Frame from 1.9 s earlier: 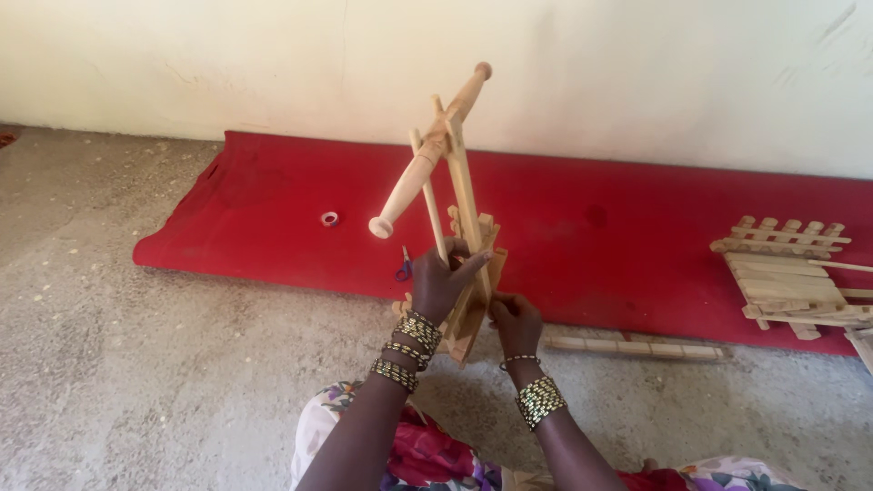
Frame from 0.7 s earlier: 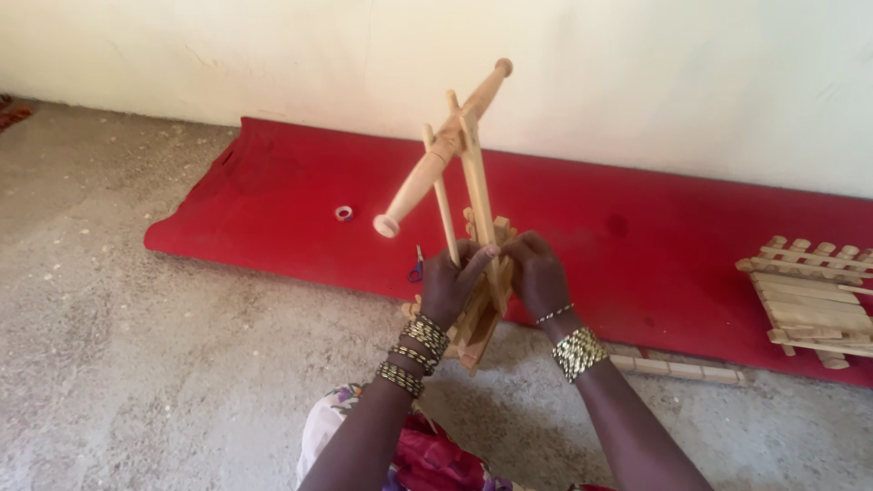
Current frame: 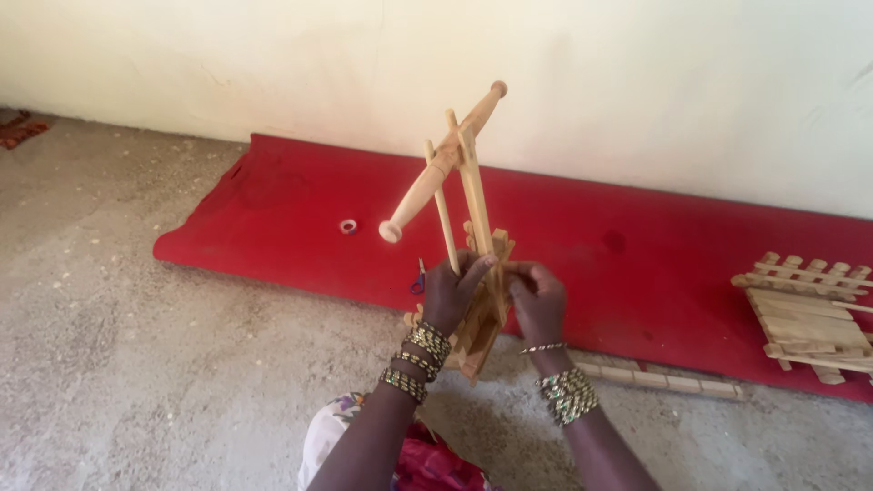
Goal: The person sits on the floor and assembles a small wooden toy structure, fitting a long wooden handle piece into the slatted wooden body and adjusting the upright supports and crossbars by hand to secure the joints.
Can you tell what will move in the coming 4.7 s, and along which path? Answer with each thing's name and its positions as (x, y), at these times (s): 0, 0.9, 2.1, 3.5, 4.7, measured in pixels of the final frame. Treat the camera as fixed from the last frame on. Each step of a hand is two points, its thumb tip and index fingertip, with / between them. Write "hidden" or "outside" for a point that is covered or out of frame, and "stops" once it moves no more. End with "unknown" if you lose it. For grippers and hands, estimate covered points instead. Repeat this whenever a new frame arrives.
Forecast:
wooden toy cart with long shafts and turned crossbar: (480, 235) (486, 241) (493, 241) (523, 279) (537, 253)
left hand: (492, 259)/(483, 269) (495, 262)/(486, 276) (500, 269)/(494, 266) (465, 324)/(468, 314) (514, 287)/(520, 287)
right hand: (506, 272)/(505, 267) (486, 327)/(482, 322) (510, 275)/(511, 274) (479, 325)/(470, 323) (558, 238)/(560, 238)

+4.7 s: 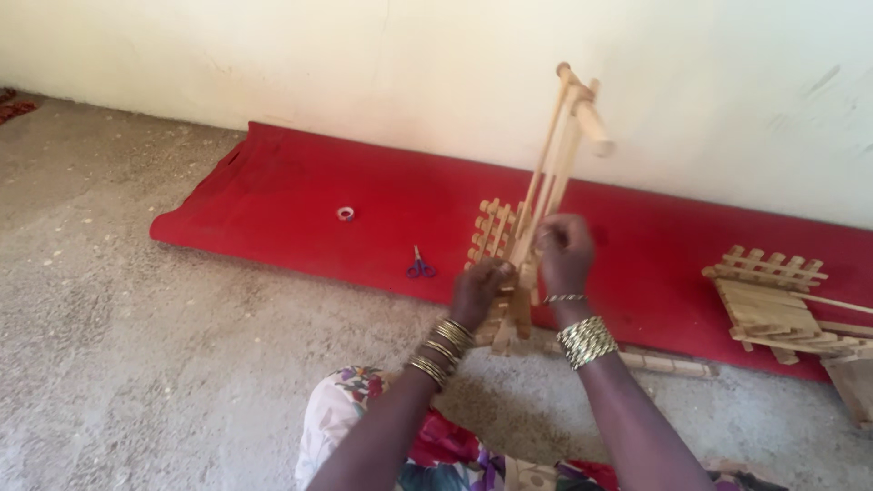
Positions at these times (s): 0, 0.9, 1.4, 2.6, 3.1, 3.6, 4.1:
wooden toy cart with long shafts and turned crossbar: (527, 239) (570, 258) (545, 237) (500, 217) (496, 220) (493, 231) (495, 224)
left hand: (505, 270)/(509, 271) (602, 166)/(582, 174) (561, 142)/(527, 111) (509, 169)/(507, 157) (510, 167)/(511, 154) (509, 168)/(511, 155) (502, 193)/(505, 187)
right hand: (546, 224)/(548, 224) (590, 221)/(587, 217) (589, 165)/(593, 167) (498, 229)/(498, 229) (479, 245)/(487, 243) (504, 199)/(505, 197) (486, 252)/(485, 251)

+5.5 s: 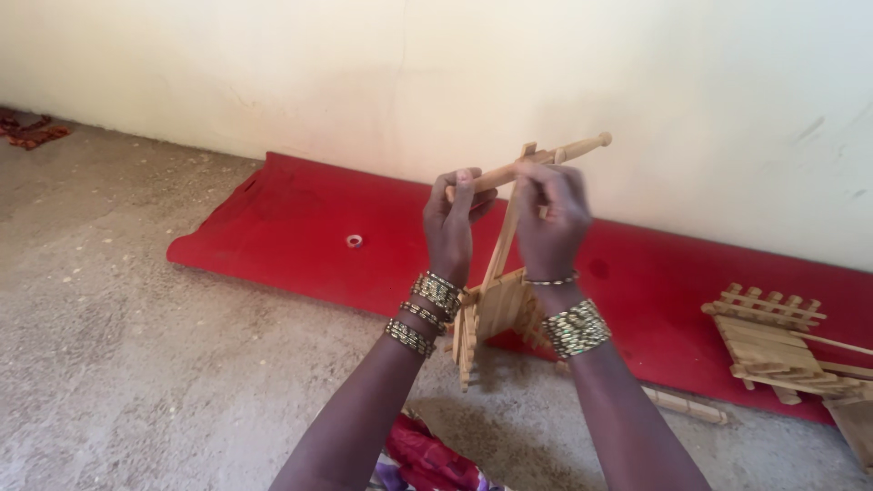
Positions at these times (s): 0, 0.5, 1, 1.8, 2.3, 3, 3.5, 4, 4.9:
wooden toy cart with long shafts and turned crossbar: (501, 252) (501, 258) (500, 270) (506, 254) stops
left hand: (461, 176)/(477, 176) (462, 176)/(478, 171) (458, 176)/(471, 176) (490, 186)/(486, 175) (524, 187)/(529, 200) (527, 185)/(520, 162) stops
right hand: (526, 178)/(524, 172) (503, 174)/(496, 174) (498, 176)/(490, 170) (539, 159)/(536, 159) (555, 157)/(551, 150) (550, 202)/(550, 201) (570, 167)/(566, 171) (549, 223)/(547, 223) (543, 247)/(545, 249)

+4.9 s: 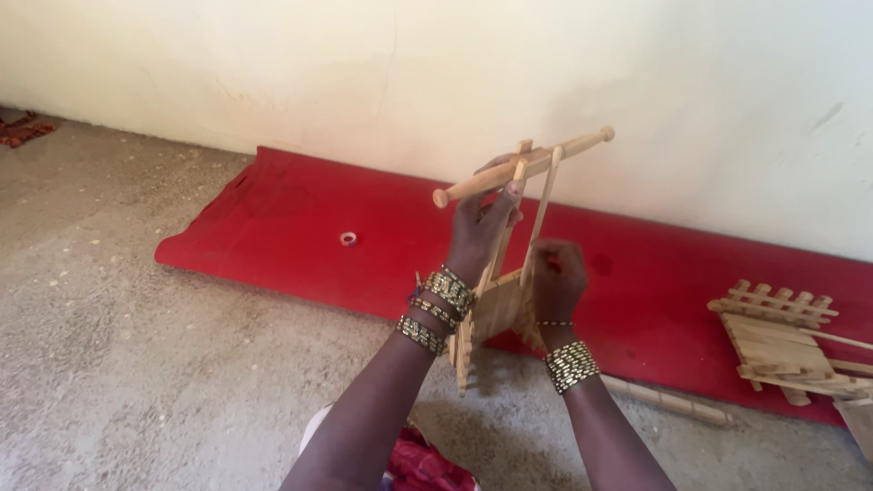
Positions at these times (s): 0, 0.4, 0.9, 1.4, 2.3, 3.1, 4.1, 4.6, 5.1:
left hand: (518, 186)/(513, 162) (527, 191)/(521, 164) (535, 196)/(526, 169) stops
right hand: (539, 247)/(541, 249) (569, 158)/(568, 154) (544, 156)/(541, 168) (618, 132)/(617, 131) (654, 128)/(650, 127) (557, 218)/(558, 213) (528, 273)/(534, 261) (544, 285)/(543, 279) (560, 218)/(560, 217)

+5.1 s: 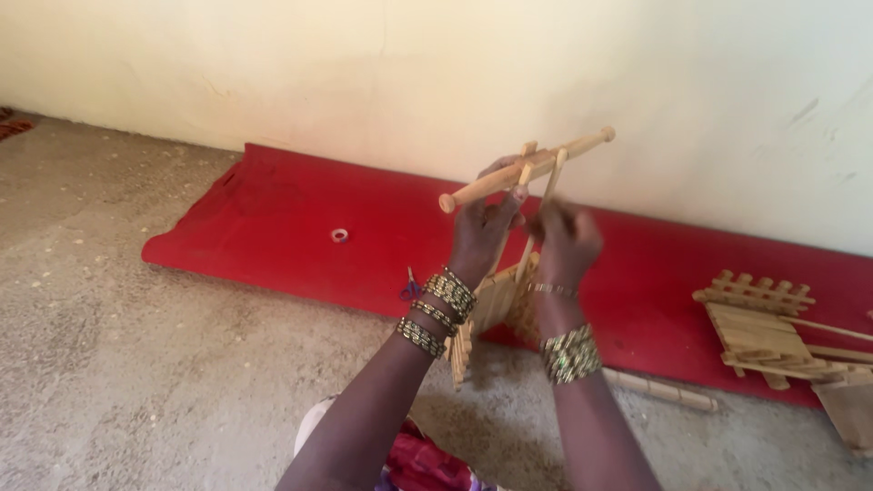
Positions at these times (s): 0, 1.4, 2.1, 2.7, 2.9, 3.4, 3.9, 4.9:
wooden toy cart with long shafts and turned crossbar: (498, 254) (486, 254) (493, 253) (508, 251) (509, 252) (502, 281) (487, 295) (503, 255)
left hand: (522, 191)/(512, 163) (507, 204)/(508, 194) (513, 199)/(501, 170) (529, 199)/(521, 162) (538, 199)/(528, 161) (524, 209)/(521, 193) (517, 204)/(519, 190) (524, 206)/(523, 212)
right hand: (550, 210)/(549, 210) (496, 264)/(494, 260) (516, 272)/(514, 274) (580, 134)/(564, 137) (560, 151)/(540, 161) (502, 184)/(505, 186) (487, 198)/(468, 185) (550, 171)/(546, 162)

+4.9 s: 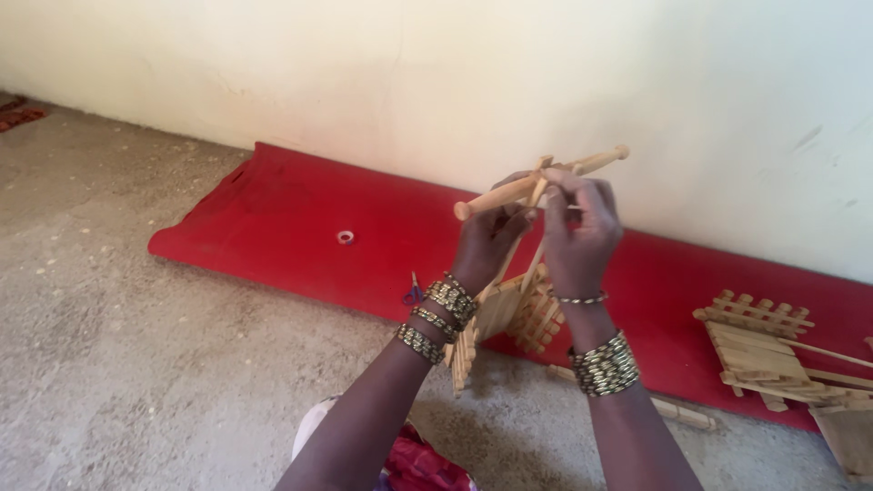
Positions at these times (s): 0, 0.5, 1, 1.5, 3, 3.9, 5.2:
left hand: (528, 218)/(527, 224) (534, 216)/(531, 217) (527, 213)/(526, 222) (480, 208)/(512, 209) (470, 311)/(479, 285) (493, 297)/(483, 296) (487, 298)/(481, 290)
right hand: (555, 186)/(552, 177) (572, 178)/(578, 176) (557, 181)/(553, 182) (512, 243)/(510, 236) (478, 303)/(482, 298) (490, 297)/(488, 302) (506, 308)/(506, 303)

